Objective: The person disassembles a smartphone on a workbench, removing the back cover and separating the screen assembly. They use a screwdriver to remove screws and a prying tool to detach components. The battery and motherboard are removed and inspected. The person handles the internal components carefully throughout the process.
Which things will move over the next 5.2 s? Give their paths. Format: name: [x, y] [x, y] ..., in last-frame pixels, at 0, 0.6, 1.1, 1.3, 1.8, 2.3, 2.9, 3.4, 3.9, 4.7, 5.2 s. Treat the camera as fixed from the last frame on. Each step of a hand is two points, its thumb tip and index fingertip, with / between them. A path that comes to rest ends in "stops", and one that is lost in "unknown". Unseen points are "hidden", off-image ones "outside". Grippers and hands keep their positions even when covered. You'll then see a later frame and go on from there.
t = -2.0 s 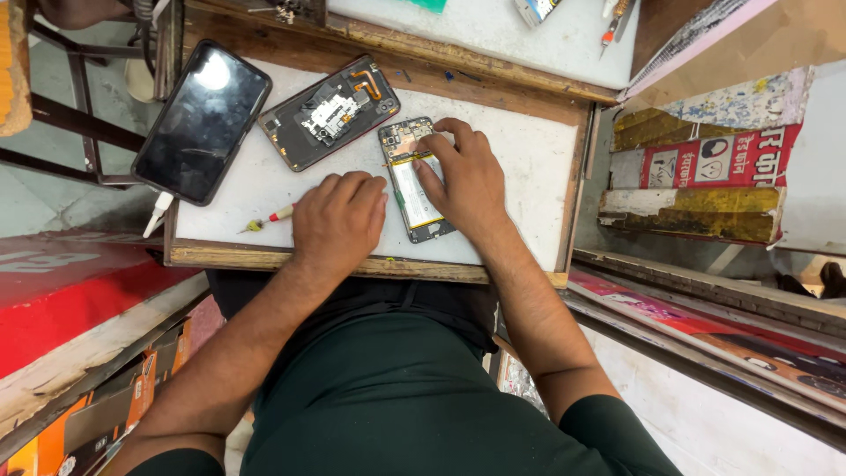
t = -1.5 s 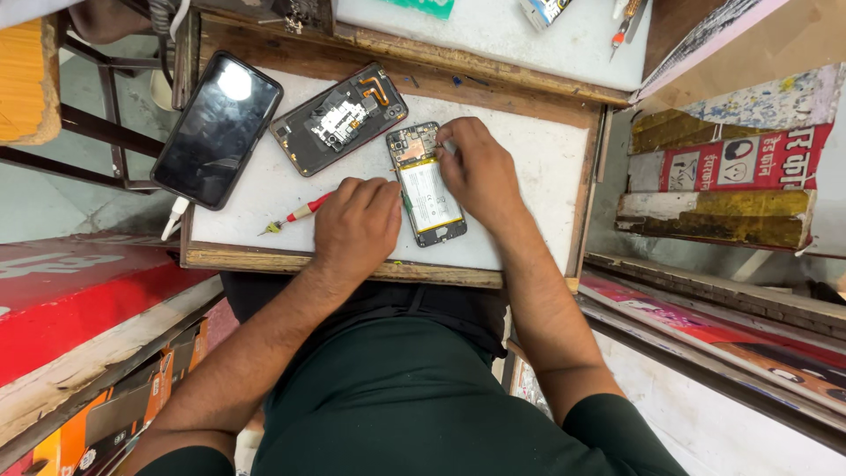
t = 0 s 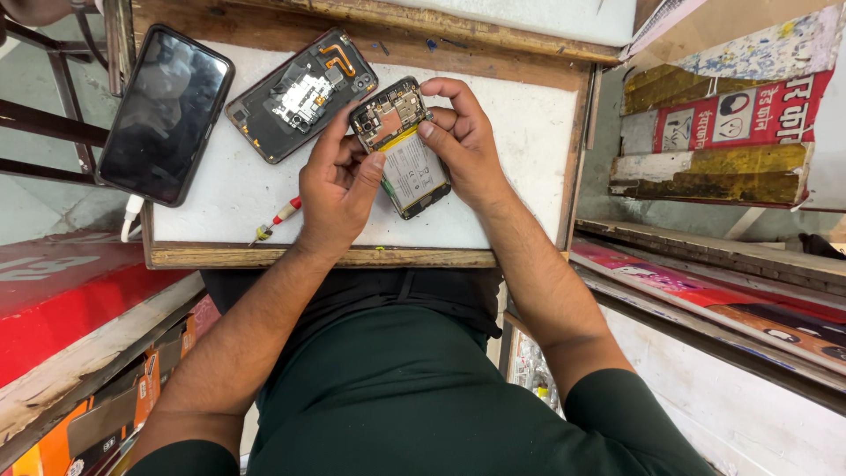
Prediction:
opened smartphone chassis: [402, 148] [401, 148] [403, 151] [404, 151] [407, 153] [410, 150] [437, 143] [443, 116] [451, 128] [443, 135] [450, 122]
white phone battery with yellow edges: [410, 167] [409, 168] [410, 171] [412, 173] [412, 174] [413, 170] [436, 162] [438, 135] [442, 144] stops
phone motherboard with copper shield: [387, 112] [388, 112] [395, 117] [398, 119] [404, 123] [405, 118] [440, 96] [457, 85] [470, 92] [463, 105] [473, 85]
small red screwdriver: [280, 217] [280, 217] [280, 217] [280, 217] [280, 217] [280, 217] [369, 157] hidden hidden hidden [460, 83]
left hand: [381, 156]/[358, 104] [377, 152]/[356, 103] [382, 158]/[363, 108] [386, 159]/[365, 111] [388, 161]/[366, 113] [375, 161]/[348, 108] [375, 165]/[369, 130] [416, 142]/[405, 118] [413, 140]/[404, 135] [401, 137]/[397, 135] [425, 149]/[412, 117]
right hand: [423, 126]/[426, 91] [427, 128]/[438, 111] [422, 133]/[436, 94] [419, 134]/[422, 90] [420, 134]/[426, 102] [438, 109]/[427, 102] [469, 94]/[460, 88] [494, 90]/[486, 80] [483, 103]/[456, 53] [471, 129]/[452, 70] [487, 98]/[468, 45]

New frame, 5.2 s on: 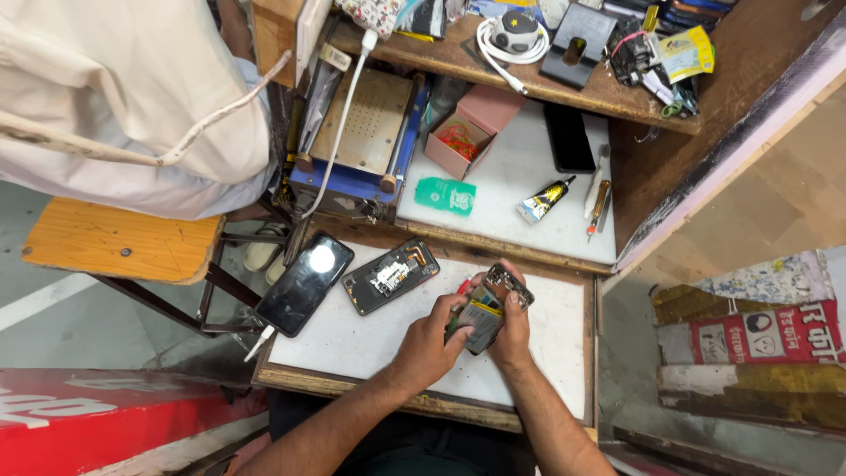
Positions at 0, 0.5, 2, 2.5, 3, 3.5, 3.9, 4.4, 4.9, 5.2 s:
opened smartphone chassis: [488, 308] [502, 307] [476, 322] [477, 326] [476, 328] [470, 328] [467, 328] [465, 331] [460, 342] [473, 329]
white phone battery with yellow edges: [478, 324] [384, 287] stops
phone motherboard with copper shield: [505, 286] [523, 278] [481, 291] [483, 295] [481, 298] [472, 297] [470, 295] [470, 297] hidden hidden
left hand: [469, 326]/[461, 303] [378, 282]/[374, 255] [458, 302]/[455, 291] [456, 304]/[453, 296] [460, 310]/[456, 290] [473, 322]/[475, 310] [471, 325]/[473, 312] [472, 324]/[467, 315] [366, 234]/[362, 224] [365, 216]/[353, 209]
right hand: [514, 294]/[502, 261] [557, 279]/[519, 250] [522, 282]/[470, 265] [528, 290]/[471, 271] [524, 292]/[475, 270] [504, 296]/[468, 270] [505, 311]/[471, 272] [498, 320]/[470, 278] [477, 299]/[479, 289] [506, 292]/[502, 280]

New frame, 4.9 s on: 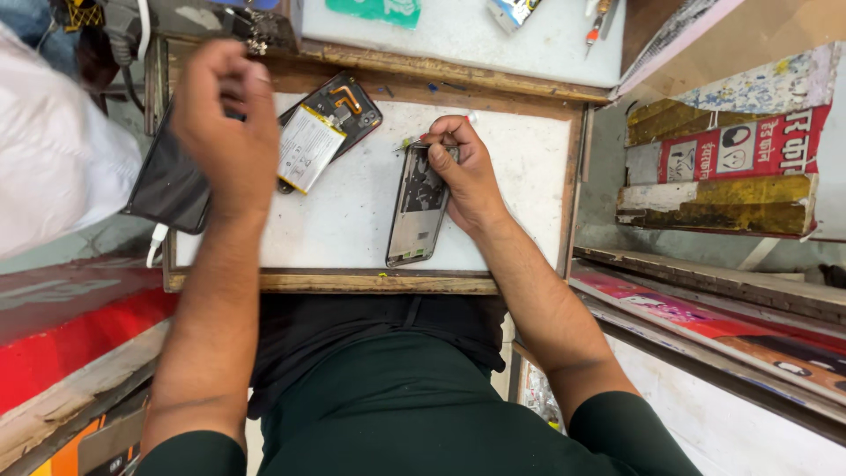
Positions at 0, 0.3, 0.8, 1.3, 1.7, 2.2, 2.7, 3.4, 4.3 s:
opened smartphone chassis: [419, 202] [434, 187] [434, 191] [435, 194] [449, 183] [443, 210] [446, 218] [428, 200] [427, 201]
flat metal prying tool: hidden [225, 28] [331, 106] [424, 161] [439, 161] [427, 164] [429, 172] [245, 19] [249, 25]
left hand: [259, 66]/[246, 48] [249, 34]/[220, 21] [349, 99]/[347, 80] [437, 165]/[436, 135] [440, 170]/[440, 145] [436, 166]/[443, 150] [433, 172]/[439, 170] [257, 34]/[221, 25] [390, 163]/[390, 166]
right hand: [435, 147]/[438, 132] [472, 135]/[468, 118] [473, 137]/[471, 111] [475, 142]/[473, 131] [474, 144]/[474, 135] [469, 148]/[468, 141] [467, 152]/[462, 144] [434, 140]/[434, 127] [430, 145]/[436, 125]

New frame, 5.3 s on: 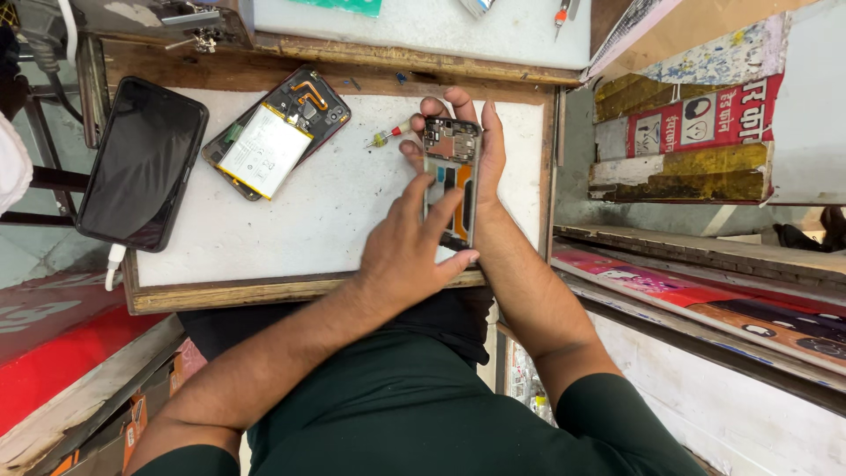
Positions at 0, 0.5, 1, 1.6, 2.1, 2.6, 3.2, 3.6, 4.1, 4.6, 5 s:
opened smartphone chassis: [451, 182] [418, 153] [436, 151] [417, 162] [415, 166] [413, 168] [410, 171] [408, 170] [423, 167] [419, 167] [428, 176]
phone motherboard with copper shield: [451, 139] [424, 112] [449, 108] [421, 117] [417, 120] [415, 124] [413, 129] [414, 130] [425, 121] [419, 122] [428, 131]
flat metal prying tool: [190, 19] [190, 19] hidden hidden [212, 33] [360, 139] [372, 132] [376, 136] [380, 141] [373, 142] [187, 33]
left hand: [469, 255]/[453, 189] [420, 216]/[412, 164] [342, 129]/[341, 115] [235, 55]/[197, 21] [211, 56]/[195, 57] [356, 139]/[351, 124] [369, 142]/[365, 138] [372, 141]/[371, 136] [375, 142]/[374, 135] [369, 148]/[371, 131] [195, 40]/[157, 14]
right hand: [490, 105]/[448, 99] [478, 107]/[413, 80] [505, 100]/[440, 68] [475, 99]/[404, 77] [466, 97]/[394, 81] [467, 102]/[395, 88] [464, 126]/[406, 92] [462, 141]/[410, 92] [479, 108]/[414, 85] [470, 107]/[404, 86] [472, 113]/[408, 95]

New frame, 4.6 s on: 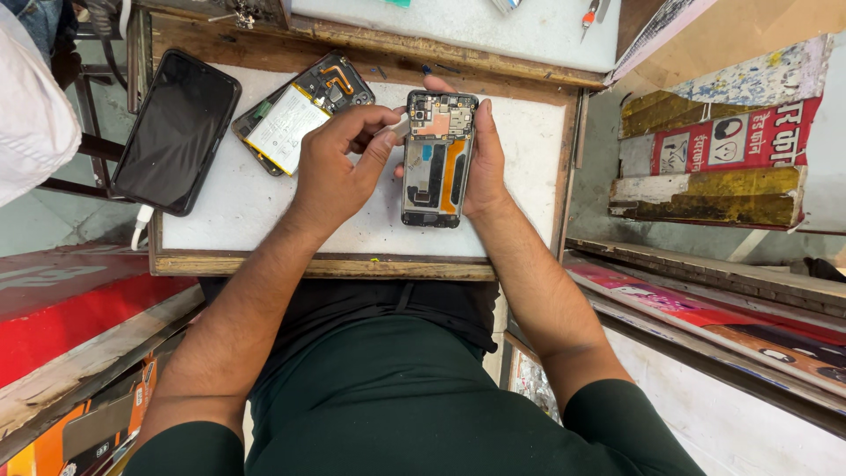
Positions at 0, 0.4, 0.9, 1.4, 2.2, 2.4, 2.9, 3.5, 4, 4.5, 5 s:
opened smartphone chassis: [438, 159] [446, 167] [442, 169] [440, 168] [428, 179] [429, 174] [451, 181] [467, 173] stops
phone motherboard with copper shield: [442, 115] [449, 123] [445, 129] [437, 132] [413, 126] [387, 121] [392, 109] [385, 98] [380, 105] [395, 97] [396, 102]
flat metal prying tool: [395, 128] [230, 10] [228, 4] stops
left hand: [391, 135]/[394, 118] [236, 19]/outside [420, 162]/[417, 99] [411, 157]/[405, 115] [402, 146]/[396, 131] [394, 129]/[383, 116] [389, 121]/[378, 78] [374, 105]/[360, 68] [365, 116]/[363, 100] [357, 115]/[354, 100] [314, 93]/[314, 70]
right hand: [492, 102]/[430, 79] [494, 108]/[432, 87] [492, 125]/[435, 86] [492, 118]/[431, 86] [460, 108]/[404, 108] [455, 104]/[406, 104] [432, 143]/[424, 119] [413, 96]/[402, 74] [387, 117]/[384, 90] [410, 99]/[412, 75] [412, 106]/[412, 80]

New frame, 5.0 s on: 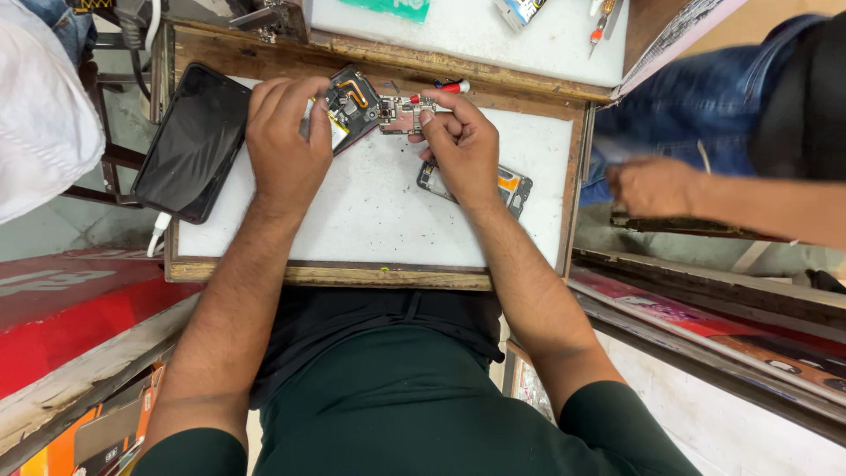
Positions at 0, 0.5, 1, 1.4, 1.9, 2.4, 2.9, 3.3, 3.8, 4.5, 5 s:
phone motherboard with copper shield: [407, 115] [392, 127] [395, 128] [390, 131] [399, 130] [394, 126] [379, 92] [373, 98] [377, 103] [380, 102] [384, 98]
left hand: [329, 105]/[330, 84] [370, 129]/[366, 109] [373, 128]/[372, 117] [372, 127]/[366, 120] [380, 134]/[380, 124] [368, 128]/[375, 122] [364, 121]/[365, 106] [357, 120]/[357, 110] [359, 118]/[359, 111] [366, 120]/[365, 111] [366, 119]/[370, 108]
right hand: [424, 118]/[424, 94] [409, 135]/[409, 107] [409, 136]/[410, 111] [405, 137]/[406, 113] [420, 127]/[415, 104] [410, 126]/[403, 102] [387, 75]/[382, 58] [381, 91]/[380, 73] [386, 93]/[382, 77] [390, 90]/[386, 76] [394, 86]/[388, 75]

